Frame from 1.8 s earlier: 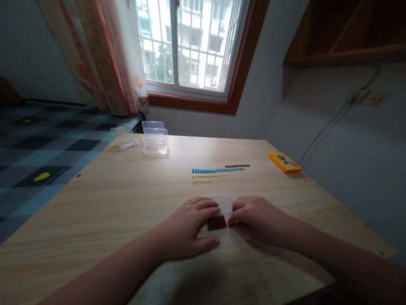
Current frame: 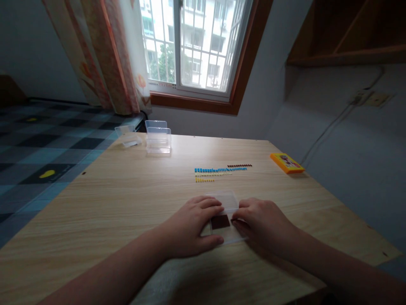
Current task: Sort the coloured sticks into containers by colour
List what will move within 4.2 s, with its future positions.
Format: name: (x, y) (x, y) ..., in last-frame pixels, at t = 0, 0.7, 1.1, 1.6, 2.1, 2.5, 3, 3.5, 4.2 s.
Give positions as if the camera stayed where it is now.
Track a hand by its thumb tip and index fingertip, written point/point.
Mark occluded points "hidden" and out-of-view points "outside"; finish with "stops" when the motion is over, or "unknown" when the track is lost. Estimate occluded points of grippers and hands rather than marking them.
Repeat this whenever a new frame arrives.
right hand: (238, 221)/(236, 227) (237, 218)/(233, 224) (233, 215)/(231, 222) (234, 215)/(233, 223) (238, 217)/(236, 227) (237, 219)/(233, 225) (238, 219)/(235, 227) (243, 182)/(245, 187) (229, 165)/(229, 165)

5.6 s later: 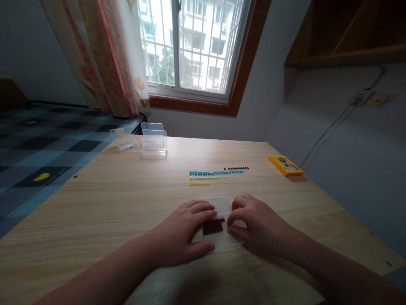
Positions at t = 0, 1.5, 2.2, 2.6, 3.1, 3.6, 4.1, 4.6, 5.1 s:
small brown stick: (228, 227) (222, 223) (222, 222) hidden hidden hidden hidden hidden hidden
small brown stick: (225, 169) (225, 169) (225, 169) (225, 169) (225, 169) (225, 162) (230, 227) (229, 227) (224, 223)
right hand: (231, 228)/(229, 231) (231, 224)/(226, 230) (238, 163)/(235, 163) (225, 167)/(225, 166) (223, 164)/(224, 161) (227, 161)/(225, 164) (236, 229)/(230, 236) (237, 227)/(228, 231) (235, 226)/(228, 233)

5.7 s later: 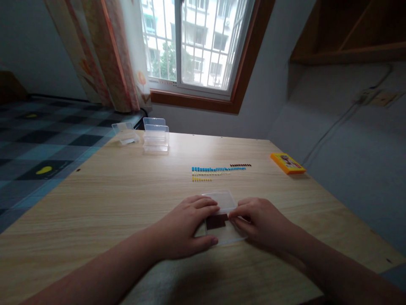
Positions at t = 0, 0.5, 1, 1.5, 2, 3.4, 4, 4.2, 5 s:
small brown stick: (231, 165) (231, 165) (231, 165) (229, 164) (229, 164) (228, 225) (229, 220) stops
small brown stick: (233, 165) (233, 165) (233, 165) hidden hidden (229, 226) stops
right hand: (236, 220)/(233, 229) (241, 197)/(237, 200) (232, 163)/(235, 162) (230, 165)/(233, 164) (228, 165)/(231, 164) (234, 228)/(230, 232) (235, 223)/(229, 226) (234, 223)/(230, 226) (235, 224)/(231, 232)

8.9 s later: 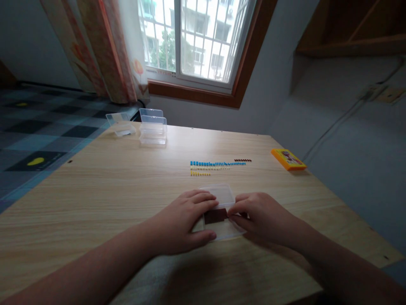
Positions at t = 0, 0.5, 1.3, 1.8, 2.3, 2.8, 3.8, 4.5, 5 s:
small brown stick: (235, 160) (235, 160) (235, 160) (235, 160) (235, 160) (235, 160) (236, 157) (243, 217) (229, 225)
left hand: (213, 238)/(220, 207) (214, 238)/(223, 208) (213, 237)/(222, 208) (207, 236)/(218, 206) (207, 233)/(221, 208) (205, 214)/(218, 200) (204, 210)/(216, 200) (209, 225)/(220, 213) (211, 228)/(222, 214)
right hand: (236, 217)/(234, 226) (233, 220)/(233, 226) (234, 216)/(234, 221) (264, 156)/(258, 153) (251, 157)/(247, 156) (234, 157)/(233, 157) (234, 159)/(233, 158) (241, 220)/(239, 224) (232, 227)/(231, 231)

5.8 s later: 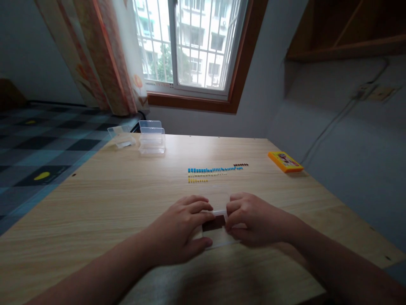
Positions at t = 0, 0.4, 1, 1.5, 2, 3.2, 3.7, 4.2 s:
small brown stick: (226, 230) (229, 230) (228, 229) (229, 223) (226, 221) (223, 215) stops
right hand: (232, 231)/(232, 238) (238, 231)/(234, 237) (238, 232)/(240, 239) (238, 228)/(247, 234) (234, 223)/(241, 230) (245, 163)/(239, 160) (238, 155)/(234, 159) (235, 161)/(234, 161)

